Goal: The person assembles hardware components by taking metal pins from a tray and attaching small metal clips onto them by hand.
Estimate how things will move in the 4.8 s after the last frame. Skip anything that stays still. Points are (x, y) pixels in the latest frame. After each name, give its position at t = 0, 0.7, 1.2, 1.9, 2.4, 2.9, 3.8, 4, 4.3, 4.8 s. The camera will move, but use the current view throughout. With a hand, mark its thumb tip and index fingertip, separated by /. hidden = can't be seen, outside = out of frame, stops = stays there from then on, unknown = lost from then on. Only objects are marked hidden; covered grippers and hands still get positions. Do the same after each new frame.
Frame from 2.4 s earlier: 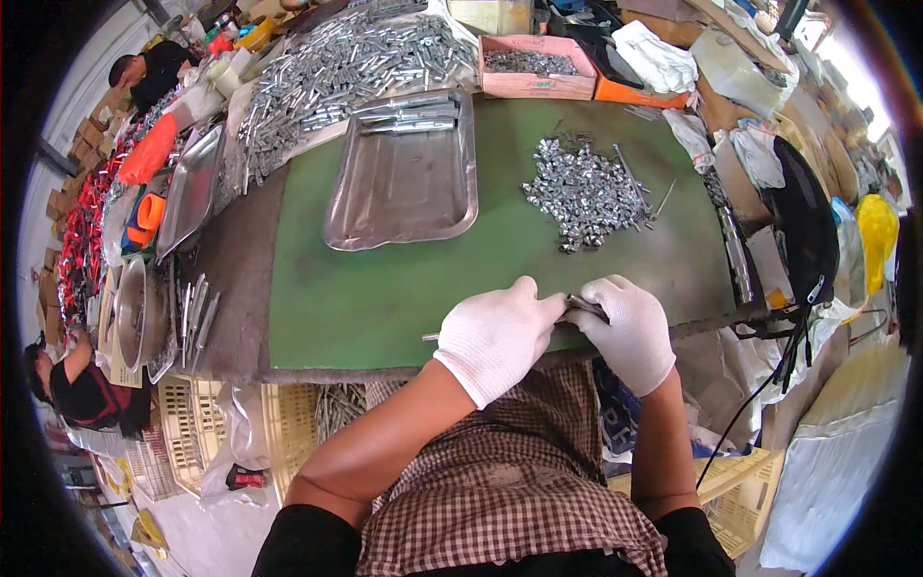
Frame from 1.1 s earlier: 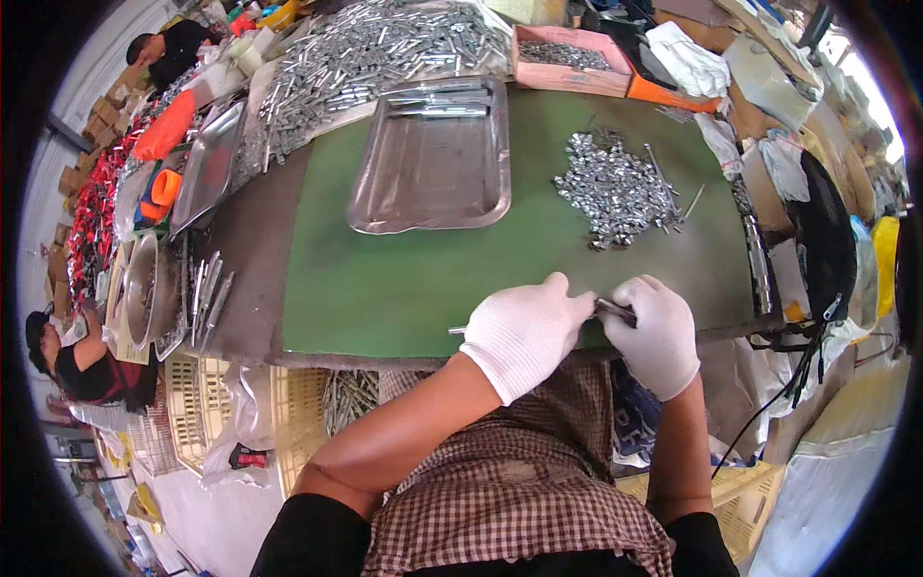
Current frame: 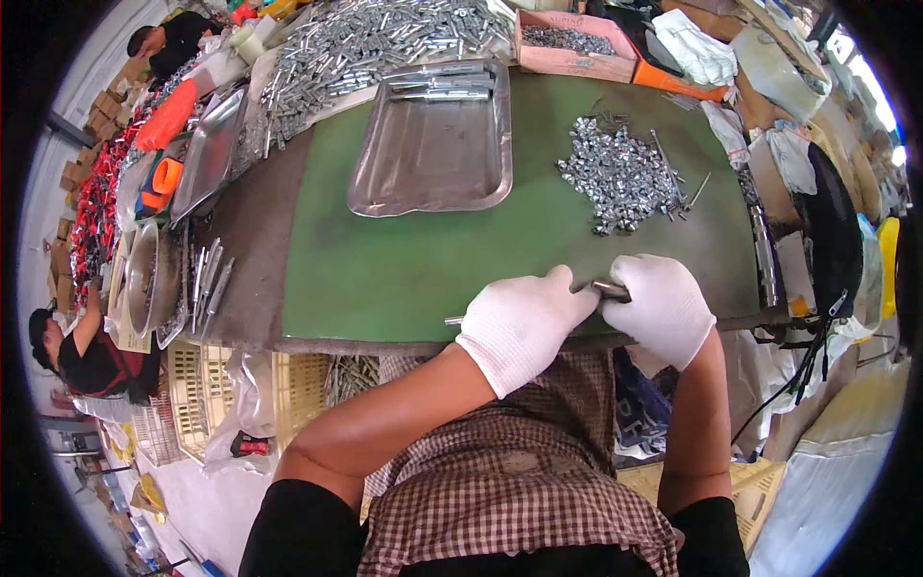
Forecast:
steel tray: (433, 141) (433, 141) (433, 141) (433, 141) (433, 141) (433, 141) (441, 148) (443, 146) (450, 162) (460, 166)
small metal hand tool: (613, 291) (645, 289) (652, 287) hidden hidden (601, 284) (595, 305) (595, 302) hidden hidden
long metal pin: (525, 304) (524, 304) (425, 342) hidden hidden hidden hidden hidden hidden hidden
left hand: (565, 312)/(583, 296) (569, 309)/(574, 293) (445, 352)/(443, 321) (449, 129)/(446, 120) (464, 137)/(453, 133) (579, 152)/(572, 143) (466, 76)/(453, 68) (475, 86)/(458, 74) (481, 105)/(457, 104) (483, 116)/(469, 88)
right hand: (612, 299)/(625, 289) (681, 252)/(639, 289) (670, 250)/(651, 246) (623, 264)/(603, 265) (607, 274)/(594, 272) (583, 281)/(580, 273) (572, 294)/(575, 286) (574, 293)/(575, 287) (580, 290)/(580, 286) (584, 285)/(581, 279)

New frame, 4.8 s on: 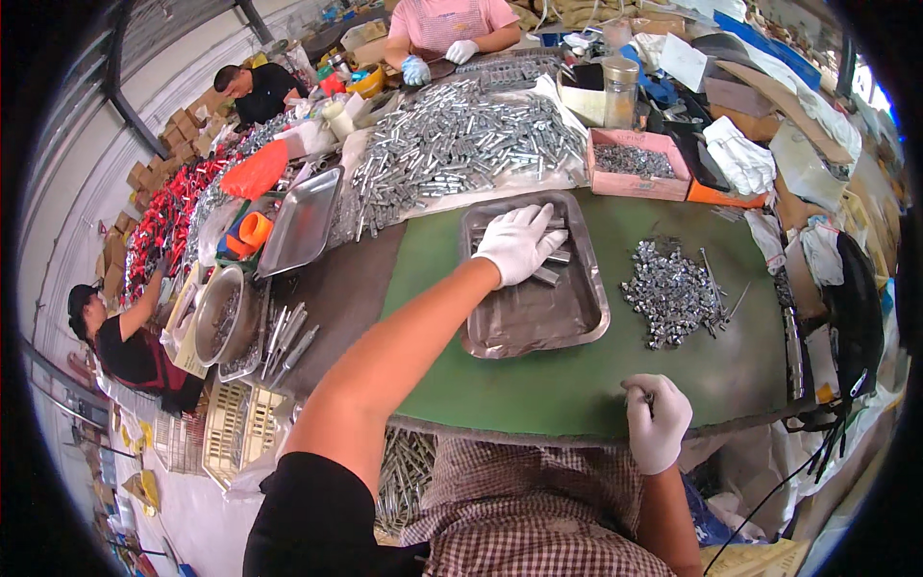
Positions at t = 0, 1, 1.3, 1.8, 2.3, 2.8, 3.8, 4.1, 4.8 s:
small metal hand tool: hidden (673, 378) (664, 394) (677, 395) (679, 346) (659, 392) (664, 406) (663, 402) (688, 392)
long metal pin: (522, 260) (587, 374) (580, 389) (582, 395) (583, 403) stops
left hand: (557, 235)/(544, 205) (613, 399)/(611, 379) (612, 416)/(625, 388) (604, 406)/(628, 390) (613, 404)/(622, 396) (618, 407)/(621, 396) stops
right hand: (633, 390)/(630, 386) (662, 383)/(643, 371) (653, 401)/(638, 409) (658, 403)/(660, 395) (681, 350)/(685, 339) (650, 397)/(656, 388) (656, 407)/(661, 399) (652, 408)/(667, 401) (717, 358)/(677, 400)

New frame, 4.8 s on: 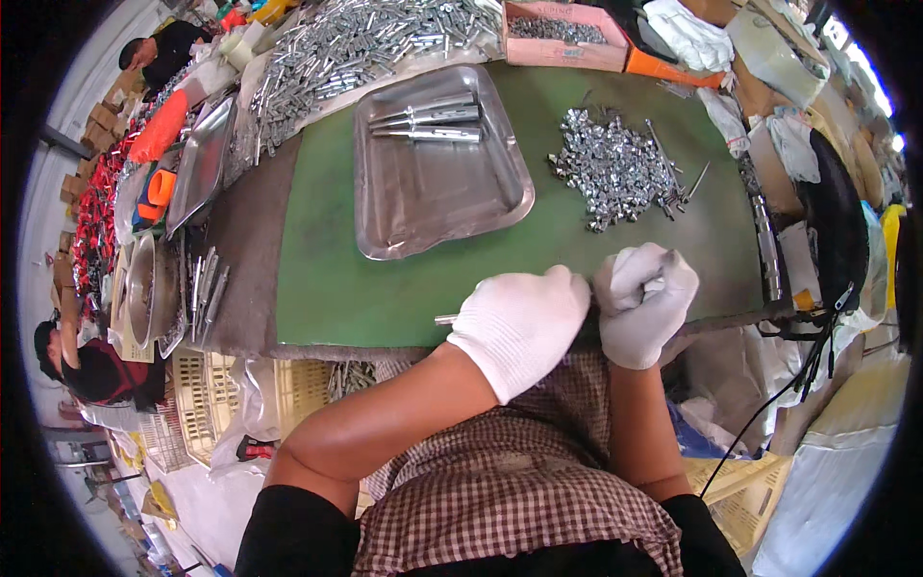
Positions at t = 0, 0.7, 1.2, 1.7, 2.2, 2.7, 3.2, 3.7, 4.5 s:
small metal hand tool: (646, 286) (630, 277) (619, 279) (639, 258) (633, 278) (683, 227) (675, 198) (611, 291) (670, 231)
long metal pin: (428, 133) (428, 133) (428, 141) (529, 242) (528, 285) (512, 292) (514, 307) (511, 310) (518, 313)
left hand: (563, 307)/(566, 294) (349, 330)/(340, 297) (442, 152)/(441, 143) (553, 261)/(572, 232) (543, 292)/(574, 270) (544, 301)/(562, 285) (555, 309)/(560, 294) (554, 311)/(561, 292) (563, 311)/(567, 298)
right hand: (680, 243)/(633, 295) (660, 231)/(621, 219) (625, 247)/(593, 246) (632, 260)/(598, 246) (613, 282)/(604, 280) (667, 236)/(664, 219) (661, 199)/(666, 198) (605, 295)/(611, 286) (654, 232)/(660, 221)

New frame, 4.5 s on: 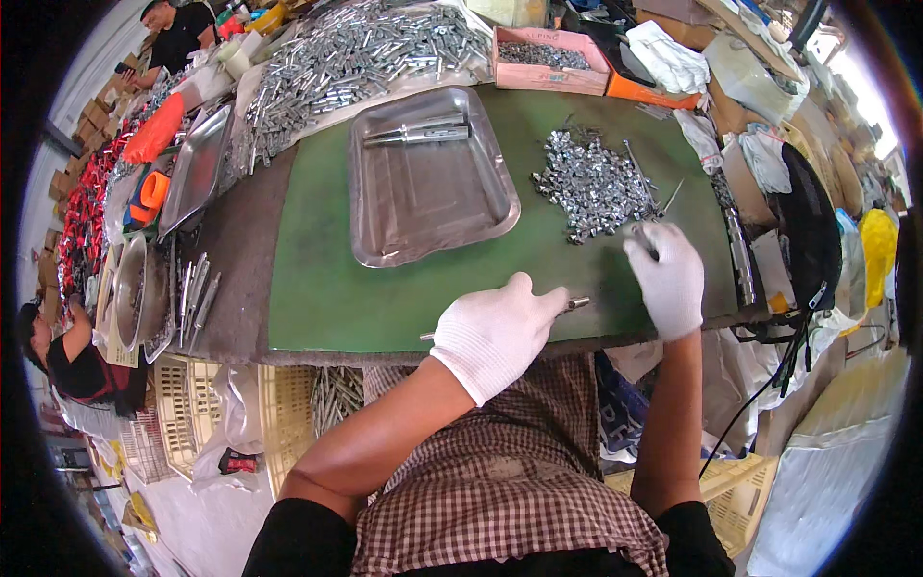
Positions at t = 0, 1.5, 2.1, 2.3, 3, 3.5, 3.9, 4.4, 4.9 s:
small metal hand tool: (646, 244) (610, 289) (628, 281) (637, 278) (642, 276) (609, 272) (583, 268) (593, 281) (601, 309)
long metal pin: (505, 320) (522, 308) (497, 320) (504, 318) stops
left hand: (547, 319)/(550, 307) (552, 319)/(565, 293) (536, 321)/(554, 297) (540, 320)/(560, 293) (551, 321)/(552, 288) (556, 324)/(559, 289) (549, 325)/(556, 300) stops
right hand: (631, 244)/(637, 235) (603, 290)/(603, 275) (638, 257)/(612, 290) (667, 252)/(631, 293) (666, 249)/(634, 291) (639, 258)/(623, 259) (576, 274)/(584, 265) (588, 286)/(591, 278) (586, 316)/(593, 301)

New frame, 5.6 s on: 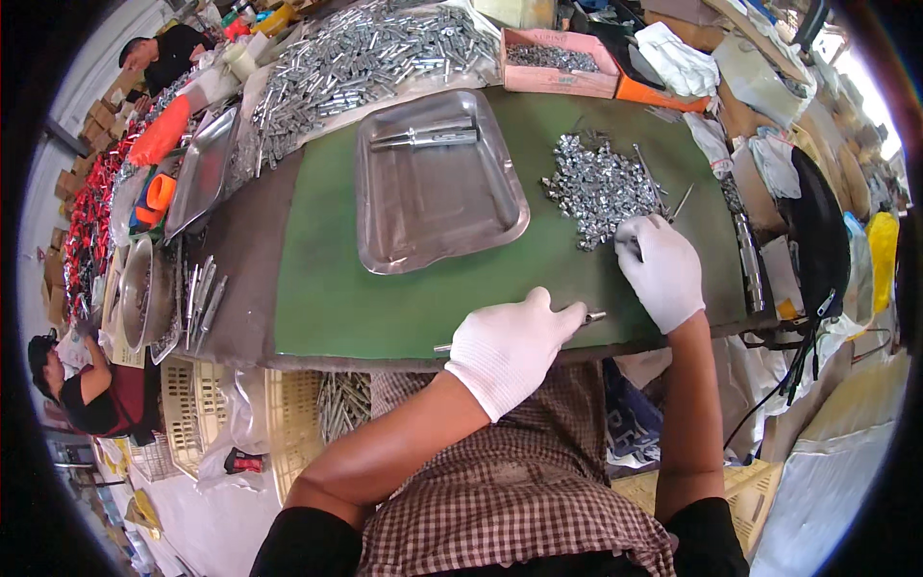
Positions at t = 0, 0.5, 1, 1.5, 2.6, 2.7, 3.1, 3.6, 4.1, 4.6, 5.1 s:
small metal hand tool: (632, 247) (635, 296) (616, 320) (647, 288) (617, 285) (617, 279) hidden hidden hidden hidden (619, 306)
long metal pin: (519, 332) (518, 331) (516, 335) (520, 324) (342, 399) (309, 428) hidden hidden hidden hidden hidden
long metal pin: (427, 140) (427, 140) (427, 140) (427, 140) (427, 140) (427, 140) (427, 140) (427, 140) (446, 152) (457, 268) (506, 314)
left hand: (556, 332)/(563, 317) (560, 331)/(562, 317) (556, 333)/(572, 307) (553, 325)/(574, 302) (370, 389)/(363, 364) (323, 425)/(303, 402) (452, 274)/(449, 230) (457, 228)/(454, 211) (463, 163)/(456, 157) (513, 276)/(506, 261) (543, 329)/(556, 300)
right hand: (624, 249)/(626, 241) (617, 300)/(618, 291) (597, 326)/(603, 316) (622, 284)/(628, 291) (642, 239)/(616, 228) (638, 234)/(610, 217) (596, 244)/(578, 244) (595, 257)/(583, 254) (603, 260)/(585, 258) (592, 281)/(573, 270) (595, 307)/(585, 319)

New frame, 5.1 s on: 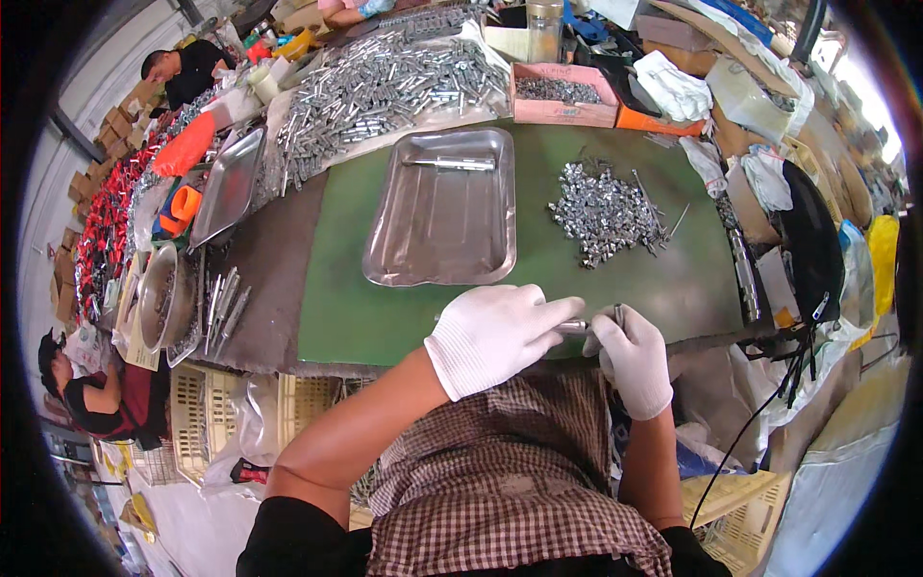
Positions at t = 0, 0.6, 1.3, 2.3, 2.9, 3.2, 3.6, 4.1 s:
small metal hand tool: (620, 317) (646, 270) (617, 219) (607, 331) (635, 251) (607, 329) stops
long metal pin: (516, 323) (519, 337) (523, 337) (519, 338) (527, 336) (514, 337) (525, 338) (526, 339)
left hand: (551, 339)/(562, 312) (551, 341)/(564, 323) (555, 339)/(566, 324) (557, 342)/(564, 322) (563, 337)/(569, 326) (555, 343)/(565, 319) (568, 345)/(577, 320) (562, 344)/(581, 318)
right hand: (598, 319)/(589, 331) (629, 270)/(628, 265) (609, 231)/(614, 217) (597, 333)/(596, 321) (623, 255)/(633, 247) (593, 329)/(598, 320) (602, 333)/(609, 328) (602, 341)/(613, 327)

